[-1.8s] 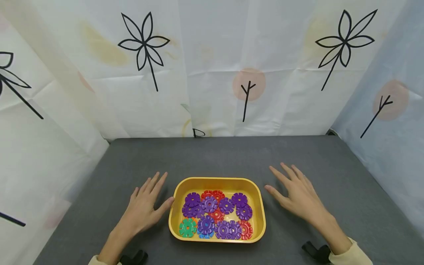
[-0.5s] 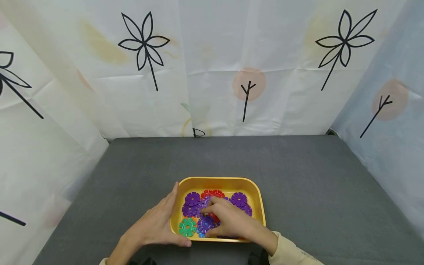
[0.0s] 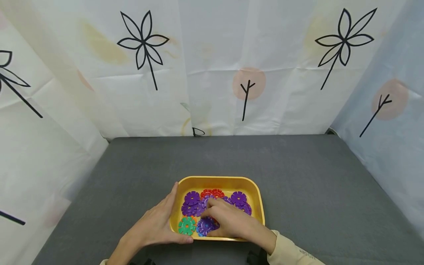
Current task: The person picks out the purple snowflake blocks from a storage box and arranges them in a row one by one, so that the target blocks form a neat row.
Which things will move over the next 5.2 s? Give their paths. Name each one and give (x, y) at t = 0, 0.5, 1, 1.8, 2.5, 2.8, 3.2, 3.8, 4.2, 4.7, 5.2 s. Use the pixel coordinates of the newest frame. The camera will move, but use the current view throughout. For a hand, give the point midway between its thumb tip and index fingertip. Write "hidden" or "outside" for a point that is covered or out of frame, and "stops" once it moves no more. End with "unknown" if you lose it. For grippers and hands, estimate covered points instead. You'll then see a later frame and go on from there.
purple snowflake block: (206, 225) (208, 225) (210, 215) (219, 175) (204, 143) (205, 146) (211, 148) (214, 160) stops
right hand: (201, 231) (204, 231) (208, 219) (216, 179) (201, 146) (203, 149) (210, 150) (212, 162) (212, 163) (212, 154) (197, 154)

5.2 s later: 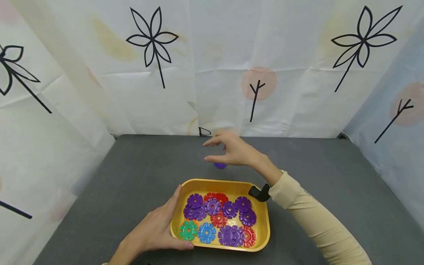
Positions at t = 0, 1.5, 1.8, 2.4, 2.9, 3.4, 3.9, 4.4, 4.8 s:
purple snowflake block: (195, 202) (198, 205) (199, 208) (199, 210) (198, 208) (201, 187) (223, 153) (239, 157) (236, 163)
right hand: (203, 155) (193, 214) (193, 217) (194, 217) (193, 213) (197, 190) (219, 156) (235, 159) (232, 165)

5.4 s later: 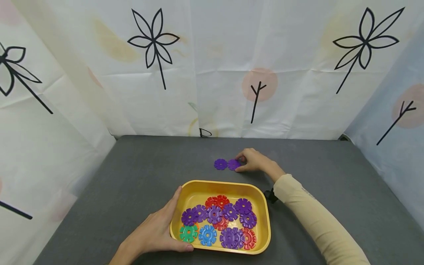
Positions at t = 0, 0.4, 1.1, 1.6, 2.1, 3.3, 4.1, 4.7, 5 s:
purple snowflake block: (189, 217) (189, 217) (189, 217) (189, 217) (189, 217) (189, 217) (190, 215) (201, 180) (215, 163)
right hand: (235, 166) (233, 166) (232, 163) (227, 150) (196, 174) (185, 219) (188, 221) (198, 185) (212, 167)

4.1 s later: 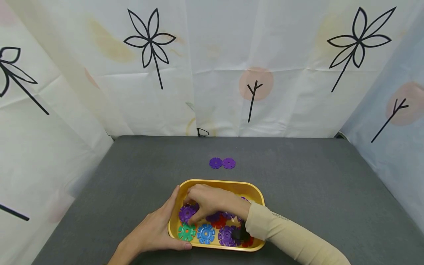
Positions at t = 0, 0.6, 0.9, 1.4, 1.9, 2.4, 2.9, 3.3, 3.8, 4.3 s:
purple snowflake block: (187, 214) (198, 179) (212, 162) (233, 151) (242, 159) (243, 164) stops
right hand: (186, 219) (195, 184) (209, 166) (231, 154) (240, 161) (240, 166) (239, 165) (239, 165) (235, 155) (210, 165)

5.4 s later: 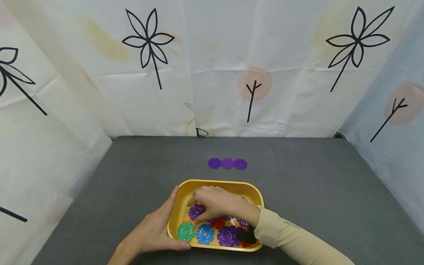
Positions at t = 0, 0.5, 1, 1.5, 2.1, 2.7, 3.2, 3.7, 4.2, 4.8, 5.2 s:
purple snowflake block: (197, 212) (196, 213) (197, 212) (198, 214) (199, 215) (198, 197) (223, 159) (247, 155) (254, 163) stops
right hand: (189, 217) (192, 219) (193, 218) (194, 219) (197, 221) (194, 200) (221, 162) (245, 156) (251, 165) stops

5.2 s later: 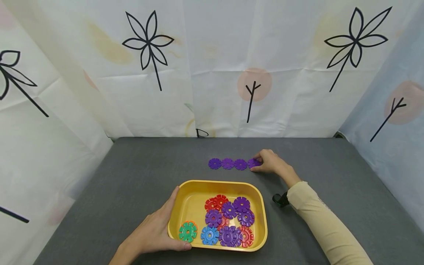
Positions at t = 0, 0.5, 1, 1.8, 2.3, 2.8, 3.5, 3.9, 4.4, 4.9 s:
right hand: (251, 165) (250, 165) (250, 164) (220, 168) (203, 190) (203, 215) (207, 222) stops

